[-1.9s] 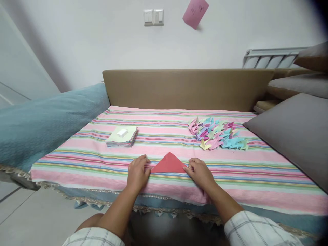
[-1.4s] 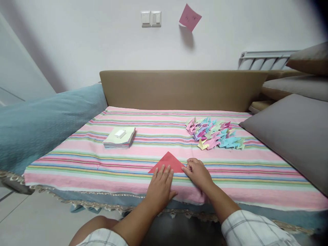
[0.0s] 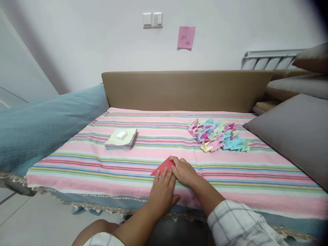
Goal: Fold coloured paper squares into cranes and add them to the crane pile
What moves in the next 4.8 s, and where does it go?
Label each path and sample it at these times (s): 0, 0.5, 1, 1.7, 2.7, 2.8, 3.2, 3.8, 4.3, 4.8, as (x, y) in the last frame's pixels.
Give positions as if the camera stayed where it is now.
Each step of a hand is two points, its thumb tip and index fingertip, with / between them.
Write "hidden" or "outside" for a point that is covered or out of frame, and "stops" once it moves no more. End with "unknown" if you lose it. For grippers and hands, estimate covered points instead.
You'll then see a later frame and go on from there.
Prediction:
red origami paper: (167, 165) (172, 165) (172, 166) (171, 167) (172, 169) (173, 171) (171, 174) (168, 168) stops
left hand: (181, 197)/(177, 173) (180, 196)/(178, 173) (163, 190)/(164, 174) (155, 174)/(155, 168) (173, 188)/(172, 175) (169, 184)/(171, 176) (163, 182)/(170, 179) (165, 175)/(163, 179) (165, 173)/(161, 178) (164, 174)/(160, 178)
right hand: (174, 166)/(169, 159) (186, 175)/(180, 167) (189, 174)/(182, 168) (191, 173)/(183, 168) (181, 183)/(177, 182) (180, 189)/(175, 185) (182, 183)/(178, 175) (178, 172)/(179, 175) (176, 170)/(181, 173) (177, 170)/(181, 173)

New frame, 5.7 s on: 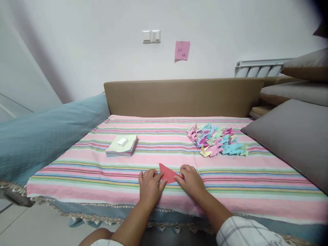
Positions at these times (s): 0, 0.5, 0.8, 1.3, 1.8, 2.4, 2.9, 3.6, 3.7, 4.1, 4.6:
left hand: (164, 180)/(164, 174) (164, 180)/(162, 171) (163, 180)/(161, 169) (164, 180)/(161, 168) (163, 179)/(162, 169) (164, 179)/(166, 172) (166, 180)/(168, 180) (165, 180)/(167, 173) stops
right hand: (177, 176)/(182, 179) (177, 176)/(183, 179) (177, 176)/(181, 176) (176, 175)/(177, 175) (176, 177)/(176, 175) (175, 177)/(174, 172) (175, 178)/(174, 171) (176, 176)/(178, 180) stops

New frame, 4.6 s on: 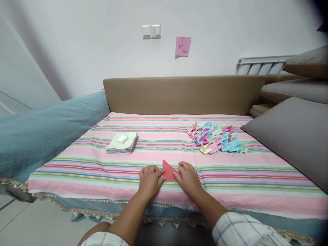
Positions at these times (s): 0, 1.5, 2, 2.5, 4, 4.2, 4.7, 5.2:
left hand: (165, 178)/(166, 171) (164, 179)/(163, 166) (165, 179)/(167, 165) (165, 179)/(166, 167) (164, 178)/(163, 167) (164, 179)/(165, 171) (164, 175)/(164, 177) (167, 179)/(168, 180)
right hand: (175, 173)/(178, 176) (183, 179)/(182, 179) (175, 187)/(173, 180) (176, 187)/(173, 180) (176, 188)/(172, 180) (175, 188)/(172, 180) (184, 174)/(183, 173) (186, 168)/(182, 169)

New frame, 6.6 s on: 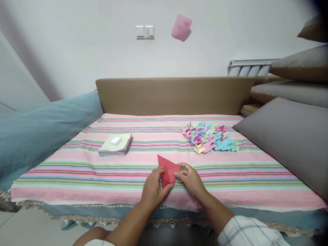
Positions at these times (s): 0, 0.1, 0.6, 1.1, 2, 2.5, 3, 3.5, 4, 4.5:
left hand: (170, 185)/(165, 171) (169, 184)/(165, 171) (164, 181)/(159, 168) (173, 196)/(169, 173) (164, 184)/(167, 180) (162, 181)/(162, 176) (160, 178)/(159, 168) (160, 177)/(159, 163) (161, 177)/(162, 172) (161, 177)/(164, 171)
right hand: (175, 172)/(177, 166) (175, 173)/(177, 165) (177, 174)/(178, 165) (181, 170)/(178, 164) (177, 181)/(173, 175) (176, 178)/(174, 178) (174, 174)/(177, 179) stops

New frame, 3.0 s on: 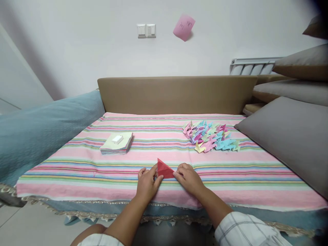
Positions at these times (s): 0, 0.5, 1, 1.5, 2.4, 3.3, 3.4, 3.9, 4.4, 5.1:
left hand: (161, 176)/(159, 166) (161, 175)/(160, 162) (161, 175)/(163, 170) (162, 175)/(165, 170) (162, 176)/(164, 168) (172, 188)/(172, 172) (176, 197)/(175, 175) (165, 193)/(164, 175) (164, 194)/(164, 175) (171, 191)/(167, 172)
right hand: (174, 172)/(177, 178) (174, 171)/(178, 176) (174, 171)/(179, 177) (173, 171)/(179, 177) (168, 182)/(166, 179) (178, 177)/(178, 178) (178, 178)/(178, 178) (179, 181)/(177, 176) (173, 184)/(169, 180) (174, 187)/(173, 183)

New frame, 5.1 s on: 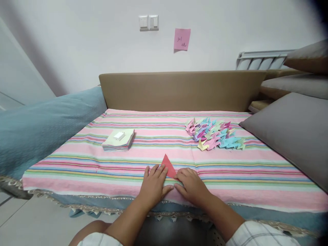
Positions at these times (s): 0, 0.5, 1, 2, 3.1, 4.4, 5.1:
red origami paper: (169, 167) (171, 174) (171, 174) (170, 168) stops
left hand: (173, 188)/(169, 169) (170, 194)/(171, 173) (169, 192)/(170, 173) (166, 174)/(163, 176) (159, 174)/(161, 173) (171, 192)/(173, 174) (169, 189)/(169, 176)
right hand: (176, 184)/(175, 180) (174, 175)/(169, 170) (181, 177)/(171, 171) (173, 171)/(175, 174) (172, 169)/(176, 173) (172, 169)/(171, 161) (173, 171)/(168, 170)

